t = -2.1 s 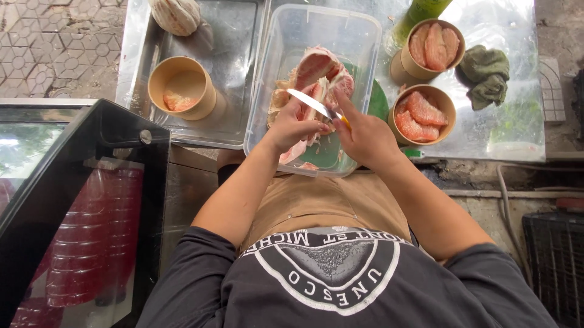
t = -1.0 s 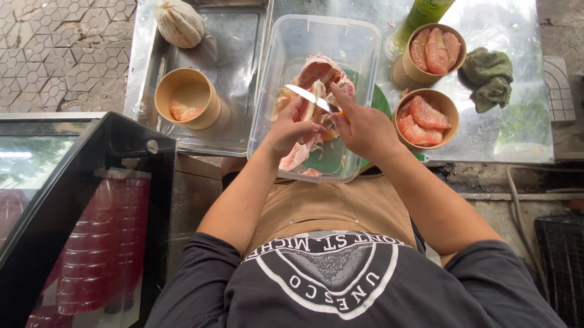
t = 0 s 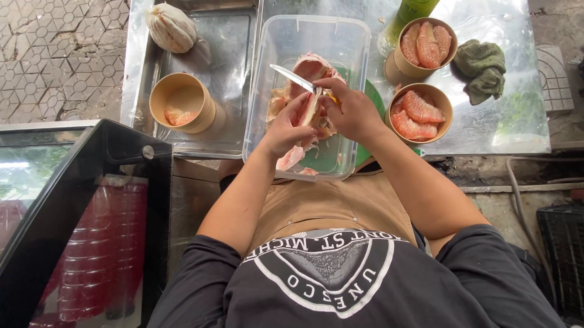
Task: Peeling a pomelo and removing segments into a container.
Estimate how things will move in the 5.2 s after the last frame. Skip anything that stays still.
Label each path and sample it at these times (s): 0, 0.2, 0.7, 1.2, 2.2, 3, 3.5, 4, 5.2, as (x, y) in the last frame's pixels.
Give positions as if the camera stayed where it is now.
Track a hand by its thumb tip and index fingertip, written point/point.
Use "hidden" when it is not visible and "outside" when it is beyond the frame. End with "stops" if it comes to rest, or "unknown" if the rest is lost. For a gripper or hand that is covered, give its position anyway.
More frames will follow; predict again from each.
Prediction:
yellow-handled knife: (310, 87) (315, 77) (323, 79) (334, 83) (330, 115) (315, 111) (301, 109) (307, 76) (311, 75)
pink pomelo segment: (308, 109) (310, 109) (305, 105) (303, 103) (273, 94) (289, 99) (299, 102) (300, 101) (299, 106)
left hand: (314, 132)/(316, 94) (313, 134)/(316, 92) (310, 127)/(304, 83) (295, 115)/(292, 83) (262, 92)/(279, 82) (294, 107)/(279, 84) (306, 120)/(297, 83) (308, 116)/(297, 82) (303, 124)/(298, 89)
right hand: (324, 101)/(319, 82) (328, 88)/(320, 84) (331, 79)/(323, 85) (336, 85)/(333, 94) (335, 133)/(329, 130) (328, 121)/(333, 89) (312, 121)/(302, 91) (317, 100)/(312, 77) (310, 93)/(319, 91)

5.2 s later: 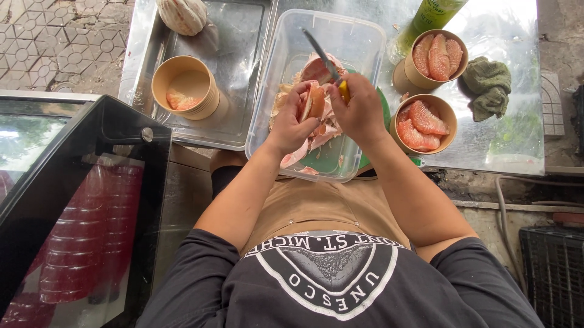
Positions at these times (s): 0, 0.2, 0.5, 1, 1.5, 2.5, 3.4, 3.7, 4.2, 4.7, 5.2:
yellow-handled knife: (332, 71) (333, 80) (328, 103) (312, 136) stops
pink pomelo segment: (313, 102) (291, 96) (289, 88) (301, 91) (303, 96) (308, 97) (306, 104) (308, 105) (307, 105) (306, 105) (301, 100)
left hand: (315, 120)/(314, 84) (302, 114)/(293, 77) (280, 86)/(279, 62) (294, 90)/(290, 78) (300, 103)/(294, 84) (318, 107)/(305, 71) (306, 102)/(307, 75) (304, 106)/(306, 79) (303, 104)/(310, 78) (299, 105)/(306, 79) (293, 101)/(304, 77)
right hand: (327, 90)/(336, 89) (337, 94)/(347, 96) (331, 110)/(343, 87) (311, 114)/(311, 81) (315, 121)/(317, 85) (315, 97)/(319, 72) (324, 78)/(311, 79) (317, 87)/(315, 86) (312, 87)/(315, 73) (317, 84)/(316, 79) (318, 76)/(317, 70)

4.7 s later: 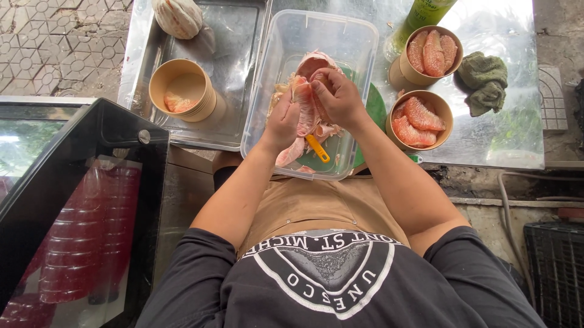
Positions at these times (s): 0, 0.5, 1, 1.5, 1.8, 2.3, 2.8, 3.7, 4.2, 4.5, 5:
yellow-handled knife: (309, 138) (309, 138) (309, 138) (309, 138) (309, 138) (309, 138) (309, 138) (303, 117) (321, 104) (304, 89) (305, 109)
pink pomelo segment: (304, 105) (298, 101) (290, 99) (292, 100) (289, 100) (289, 100) (291, 94) (280, 81) (275, 82) (269, 85) (274, 98)
pink pomelo segment: (320, 100) (317, 91) (377, 71) (409, 121) (406, 122) (409, 128) stops
left hand: (296, 105)/(303, 80) (291, 102)/(300, 77) (282, 96)/(293, 86) (286, 96)/(296, 82) (283, 97)/(294, 82) (284, 96)/(294, 81) (278, 85)/(290, 68) (273, 84)/(281, 88) (269, 82)/(280, 62) (261, 88)/(270, 89) (258, 91)/(267, 77)
right hand: (313, 84)/(313, 79) (314, 76)/(313, 70) (393, 43)/(383, 42) (408, 114)/(413, 103) (401, 129)/(400, 119) (409, 114)/(408, 111) (390, 97)/(384, 87) (314, 146)/(310, 125) (324, 115)/(329, 108) (313, 115)/(317, 98) (309, 125)/(305, 113)

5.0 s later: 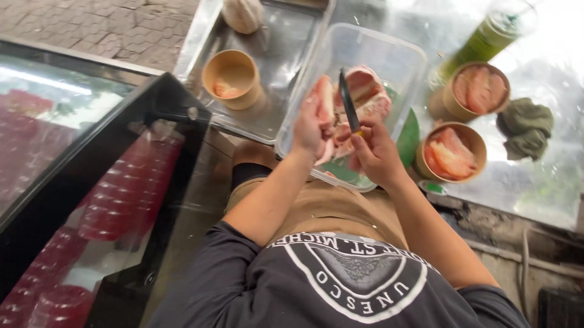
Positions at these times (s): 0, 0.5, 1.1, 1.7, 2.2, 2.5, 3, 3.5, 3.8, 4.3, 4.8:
yellow-handled knife: (352, 118) (339, 135) (323, 121) (339, 118) (333, 91) (377, 85) (369, 92) (359, 107) (389, 110) (478, 117) (341, 103)
pink pomelo segment: (324, 102) (317, 95) (328, 98) (329, 107) (335, 118) (336, 114) (339, 114) (330, 107) (307, 101) (296, 83) (308, 101)
left hand: (310, 92)/(321, 81) (310, 90)/(319, 72) (320, 96)/(327, 84) (321, 103)/(333, 85) (326, 108)/(338, 102) (327, 110)/(342, 96) (328, 111)/(337, 92) (332, 107)/(338, 91) (293, 84)/(310, 79) (278, 71)/(294, 66) (286, 86)/(305, 83)
right hand: (354, 134)/(352, 122) (347, 147)/(346, 114) (336, 137)/(335, 99) (352, 136)/(350, 100) (350, 113)/(345, 87) (381, 85)/(372, 93) (352, 106)/(351, 101) (342, 108)/(346, 106) (365, 107)/(366, 109) (446, 97)/(426, 110) (324, 129)/(331, 118)

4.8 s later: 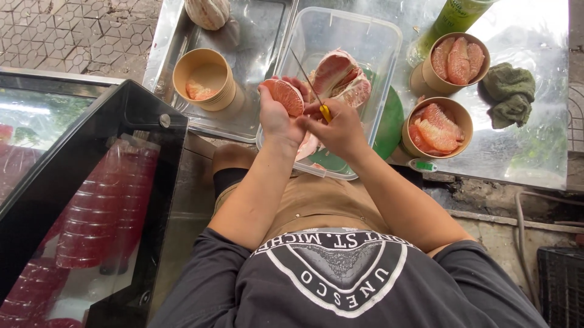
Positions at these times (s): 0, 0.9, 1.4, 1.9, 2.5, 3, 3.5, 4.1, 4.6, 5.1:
yellow-handled knife: (316, 95) (342, 73) (352, 77) (359, 85) (342, 76) (331, 87) (349, 80) (344, 74) (400, 72) (326, 140)
pink pomelo segment: (283, 97) (286, 104) (319, 109) (316, 76) (314, 97) (307, 96) (303, 98) (295, 90) (286, 85) (282, 84)
left hand: (259, 84)/(277, 78) (267, 85)/(283, 84) (305, 81)/(314, 91) (274, 75)/(303, 61) (295, 85)/(316, 73) (291, 82)/(310, 73) (283, 79)/(312, 68) (294, 75)/(315, 74) (265, 69)/(285, 64) (254, 70)/(284, 64)
right hand: (300, 123)/(307, 111) (348, 87)/(352, 86) (333, 107)/(334, 95) (327, 105)/(339, 95) (320, 96)/(320, 94) (316, 101)/(316, 97) (331, 90)/(333, 82) (322, 87)/(320, 86) (361, 90)/(355, 85) (321, 109)/(324, 99)

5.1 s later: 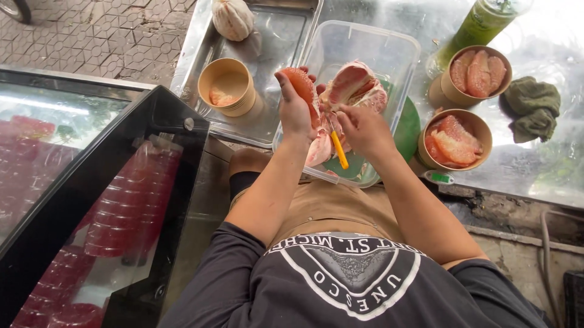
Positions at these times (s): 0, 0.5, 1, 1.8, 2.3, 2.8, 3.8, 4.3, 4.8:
yellow-handled knife: (334, 137) (334, 137) (334, 137) (334, 137) (334, 137) (334, 137) (355, 156) (339, 104) (373, 99)
pink pomelo segment: (302, 91) (338, 91) (413, 105) (471, 123) (469, 127) (476, 127) stops
pomelo segment with pale membrane: (318, 150) (318, 150) (318, 150) (318, 150) (318, 150) (318, 150) (333, 130) (327, 132) (314, 95)
left hand: (275, 77)/(304, 71) (314, 86)/(356, 69) (376, 94)/(383, 79) (347, 102)/(350, 88) (346, 102)/(350, 90) (336, 95)/(347, 84) (337, 153)/(321, 150) (328, 142)/(321, 135) (306, 89)/(323, 91)
right hand: (340, 116)/(343, 106) (352, 90)/(354, 75) (434, 105)/(429, 92) (474, 125)/(489, 108) (473, 120)/(470, 114) (533, 122)/(531, 112) (345, 127)/(353, 120) (340, 121)/(350, 106) (372, 127)/(366, 110)

